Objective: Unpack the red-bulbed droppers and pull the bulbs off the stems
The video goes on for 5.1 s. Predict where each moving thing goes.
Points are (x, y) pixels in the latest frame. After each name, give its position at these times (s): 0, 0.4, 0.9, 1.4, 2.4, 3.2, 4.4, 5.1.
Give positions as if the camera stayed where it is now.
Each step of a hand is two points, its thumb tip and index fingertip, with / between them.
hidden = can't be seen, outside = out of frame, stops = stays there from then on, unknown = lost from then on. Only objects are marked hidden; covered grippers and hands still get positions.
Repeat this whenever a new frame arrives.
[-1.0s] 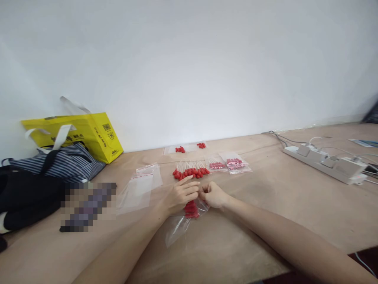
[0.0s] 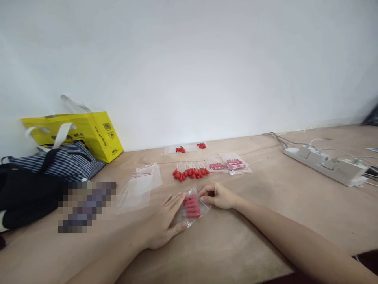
clear zip bag: (188, 213) (188, 212) (189, 212) (188, 212) (193, 209) (195, 208) (191, 211) (193, 186)
bunch of red-bulbed droppers: (190, 202) (190, 203) (189, 205) (193, 203) (204, 196) (196, 163) (170, 178) (170, 178)
bunch of red-bulbed droppers: (192, 213) (192, 215) (192, 218) (192, 220) (201, 212) (201, 211) (195, 215) (192, 177)
left hand: (184, 224)/(186, 195) (185, 226)/(189, 196) (186, 225)/(189, 197) (186, 224)/(188, 196) (185, 220)/(188, 195) (179, 216)/(182, 192) (192, 224)/(195, 200) (195, 182)/(191, 185)
right hand: (201, 200)/(198, 200) (197, 203)/(197, 204) (195, 219)/(187, 201) (191, 216)/(196, 211) (201, 205)/(201, 198) (196, 165)/(198, 163) (215, 188)/(211, 189) (200, 199)/(196, 186)

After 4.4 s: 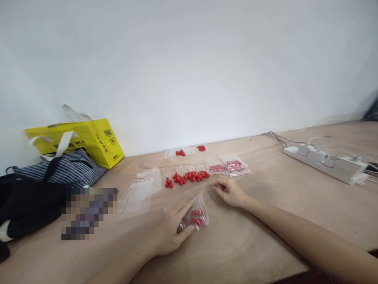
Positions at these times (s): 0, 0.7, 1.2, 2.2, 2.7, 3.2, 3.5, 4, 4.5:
clear zip bag: (193, 215) (194, 190) (196, 193) (200, 202) (206, 200) (206, 200) (205, 200) (203, 201) (179, 195)
bunch of red-bulbed droppers: (196, 219) (193, 180) (188, 188) (178, 195) (168, 174) (167, 174) (170, 172) (169, 181) (169, 181)
left hand: (194, 228)/(196, 203) (195, 185)/(192, 188) (179, 189)/(181, 187) (175, 197)/(181, 194) (169, 175)/(168, 174) (170, 172)/(169, 172) (173, 171)/(172, 169) (180, 184)/(181, 178) unknown
right hand: (216, 190)/(212, 191) (200, 201)/(197, 189) (204, 199)/(205, 199) (208, 202)/(209, 201) (214, 200)/(209, 187) (213, 201)/(209, 190) (214, 201)/(209, 191) (210, 200)/(206, 190) (212, 187)/(210, 182)

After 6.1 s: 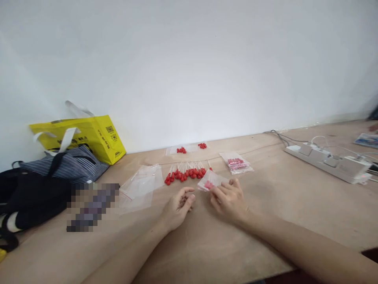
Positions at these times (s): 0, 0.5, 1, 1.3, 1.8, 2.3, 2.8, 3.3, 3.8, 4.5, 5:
clear zip bag: (211, 182) (194, 207) (195, 202) (200, 201) (204, 201) (206, 199) (208, 199) (205, 197) (202, 198) (203, 201) (200, 201)
bunch of red-bulbed droppers: (209, 185) (192, 201) (194, 198) hidden hidden hidden hidden hidden (200, 195) (200, 200) (198, 199)
bunch of red-bulbed droppers: hidden (198, 211) (197, 208) (200, 210) (200, 210) (199, 207) (200, 208) (200, 209) (203, 204) (202, 208) (200, 206)
left hand: (193, 196)/(194, 192) (189, 198)/(187, 190) (190, 203)/(185, 192) (197, 204)/(193, 193) (197, 205)/(192, 189) (195, 196)/(193, 197) (196, 199)/(195, 207) (188, 199)/(187, 205) (188, 200)/(187, 200) (193, 203)/(200, 198) (192, 204)/(196, 196)
right hand: (214, 193)/(213, 196) (201, 222)/(190, 192) (196, 214)/(192, 193) (190, 196)/(197, 202) (194, 197)/(196, 204) (195, 193)/(198, 199) (193, 192)/(199, 203) (196, 191)/(201, 202) (211, 216)/(201, 185) (207, 215)/(197, 186) (206, 211)/(197, 187)

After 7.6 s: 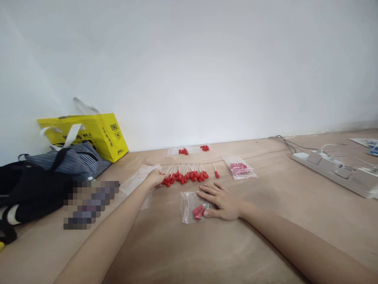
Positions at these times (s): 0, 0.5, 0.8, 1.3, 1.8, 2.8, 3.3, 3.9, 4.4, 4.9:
bunch of red-bulbed droppers: hidden hidden hidden hidden (198, 208) (189, 214) (191, 210) (151, 190) (178, 172) (177, 175)
left hand: (171, 176)/(165, 179) (171, 176)/(169, 179) (170, 175)/(167, 180) (171, 180)/(172, 182) (192, 207)/(197, 211) (186, 216)/(198, 212) (188, 214)/(196, 214) (148, 196)/(149, 189) (183, 178)/(188, 176) (188, 192)/(183, 192)

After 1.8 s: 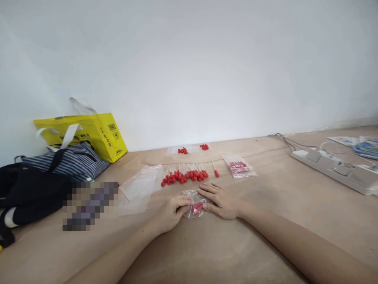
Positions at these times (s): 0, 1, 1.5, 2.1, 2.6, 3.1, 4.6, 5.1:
clear zip bag: (196, 204) (195, 205) (196, 203) (195, 204) (195, 204) (196, 204) (137, 182) (139, 181)
bunch of red-bulbed droppers: (198, 208) (189, 214) (191, 210) (150, 191) (178, 172) (176, 175) stops
left hand: (192, 207)/(197, 211) (186, 216)/(198, 212) (188, 214)/(196, 214) (147, 196)/(148, 190) (183, 178)/(188, 176) (188, 192)/(182, 192) (147, 189)/(147, 182) (149, 187)/(150, 183)

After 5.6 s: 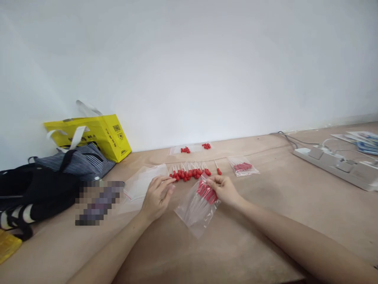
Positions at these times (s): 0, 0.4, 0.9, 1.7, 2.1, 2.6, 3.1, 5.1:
clear zip bag of red droppers: (198, 205) (194, 216) (190, 225) (191, 225) (191, 226) (191, 226) (192, 224) (198, 202)
left hand: (172, 187)/(177, 181) (196, 198)/(201, 188) (198, 196)/(207, 195) (199, 199)/(204, 200) (201, 199)/(205, 203) (203, 199)/(205, 206) (199, 197)/(201, 204) (197, 211)/(197, 190)
right hand: (205, 179)/(207, 185) (203, 197)/(198, 193) (200, 204)/(202, 191) (207, 209)/(203, 191) (205, 211)/(204, 193) (203, 214)/(205, 194) (203, 204)/(203, 199) unknown

